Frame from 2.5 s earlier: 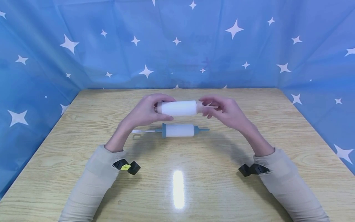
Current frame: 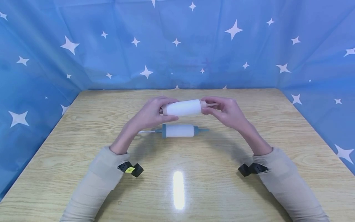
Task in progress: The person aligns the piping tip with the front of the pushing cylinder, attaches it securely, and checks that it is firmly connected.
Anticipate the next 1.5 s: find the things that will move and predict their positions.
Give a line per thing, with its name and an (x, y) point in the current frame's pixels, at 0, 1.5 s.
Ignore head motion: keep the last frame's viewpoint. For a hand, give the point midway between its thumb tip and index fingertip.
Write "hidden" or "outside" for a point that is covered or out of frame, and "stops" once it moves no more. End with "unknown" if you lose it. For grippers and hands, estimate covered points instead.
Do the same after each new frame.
white piping cylinder with pink ends: (183, 108) (173, 112)
pink piping tip: (209, 105) (194, 111)
left hand: (183, 111) (169, 113)

